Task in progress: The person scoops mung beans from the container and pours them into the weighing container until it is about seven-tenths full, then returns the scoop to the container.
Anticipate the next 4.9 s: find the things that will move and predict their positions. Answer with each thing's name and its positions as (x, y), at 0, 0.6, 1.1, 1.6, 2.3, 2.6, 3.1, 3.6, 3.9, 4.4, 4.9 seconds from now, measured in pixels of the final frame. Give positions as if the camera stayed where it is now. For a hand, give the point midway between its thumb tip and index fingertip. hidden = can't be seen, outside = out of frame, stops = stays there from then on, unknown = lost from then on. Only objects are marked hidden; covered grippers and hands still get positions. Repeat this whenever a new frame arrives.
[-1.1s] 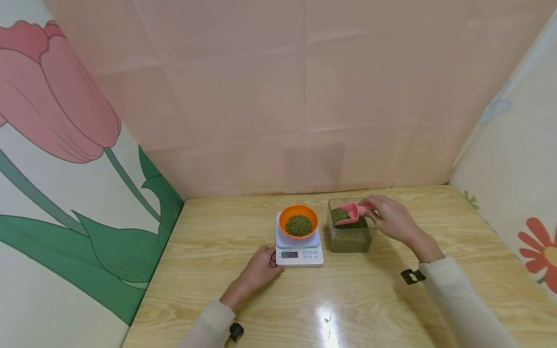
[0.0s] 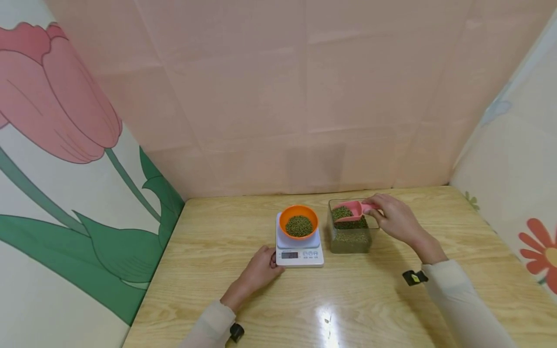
pink plastic scoop: (350, 211) (353, 208) (354, 207) (353, 205) (348, 203) (343, 202) (332, 203) (326, 206) (323, 207) (318, 208) (318, 209)
right hand: (375, 208) (380, 205) (380, 205) (381, 204) (372, 201) (367, 202) (358, 201) (350, 203) (347, 203) (341, 205) (340, 205)

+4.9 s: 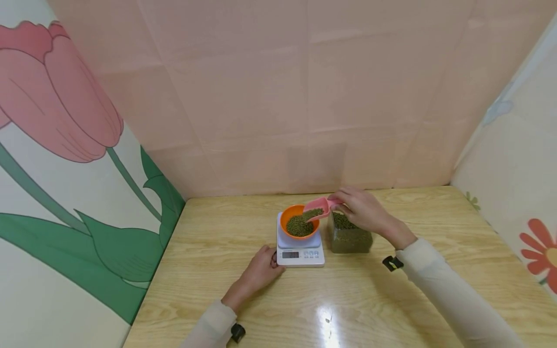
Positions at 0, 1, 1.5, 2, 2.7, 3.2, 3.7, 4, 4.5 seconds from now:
pink plastic scoop: (319, 209) (321, 208) (320, 208) (321, 207) (330, 204) (340, 202) (351, 204) (356, 205) (360, 209)
right hand: (341, 205) (342, 204) (342, 205) (344, 204) (355, 201) (364, 200) (377, 201) (380, 202) (384, 205)

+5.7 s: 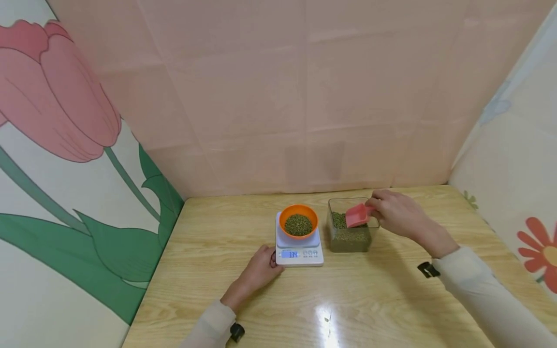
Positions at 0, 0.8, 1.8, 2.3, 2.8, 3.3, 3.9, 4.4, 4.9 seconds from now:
pink plastic scoop: (359, 215) (353, 215) (349, 216) stops
right hand: (378, 211) (372, 211) (368, 212) (366, 212) (365, 213) (363, 213) stops

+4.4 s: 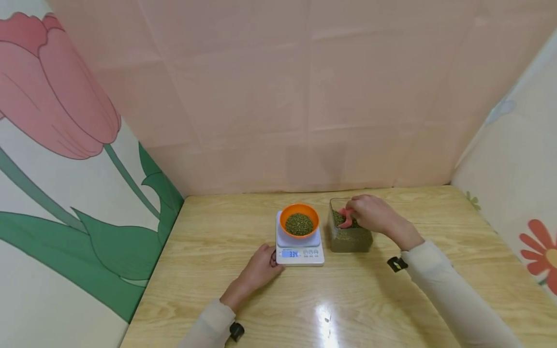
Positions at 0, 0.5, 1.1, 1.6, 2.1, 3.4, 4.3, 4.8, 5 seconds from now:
right hand: (361, 213) (359, 212) (359, 211) (360, 211) (361, 210) (369, 207) (374, 207) stops

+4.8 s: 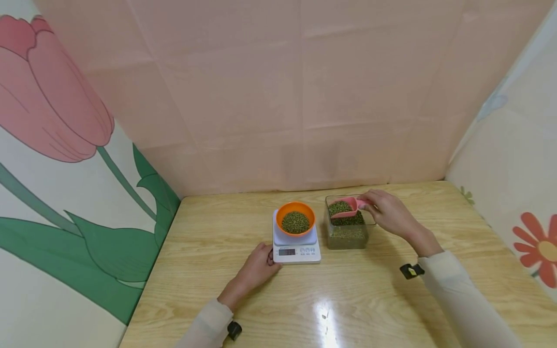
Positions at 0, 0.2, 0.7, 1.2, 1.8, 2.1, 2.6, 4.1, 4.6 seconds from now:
pink plastic scoop: (346, 207) (346, 206) (348, 204) (350, 203) (350, 202) (349, 201) (343, 198) (322, 200) (318, 202)
right hand: (370, 203) (371, 202) (374, 200) (376, 200) (376, 200) (375, 199) (369, 197) (347, 196) (343, 198)

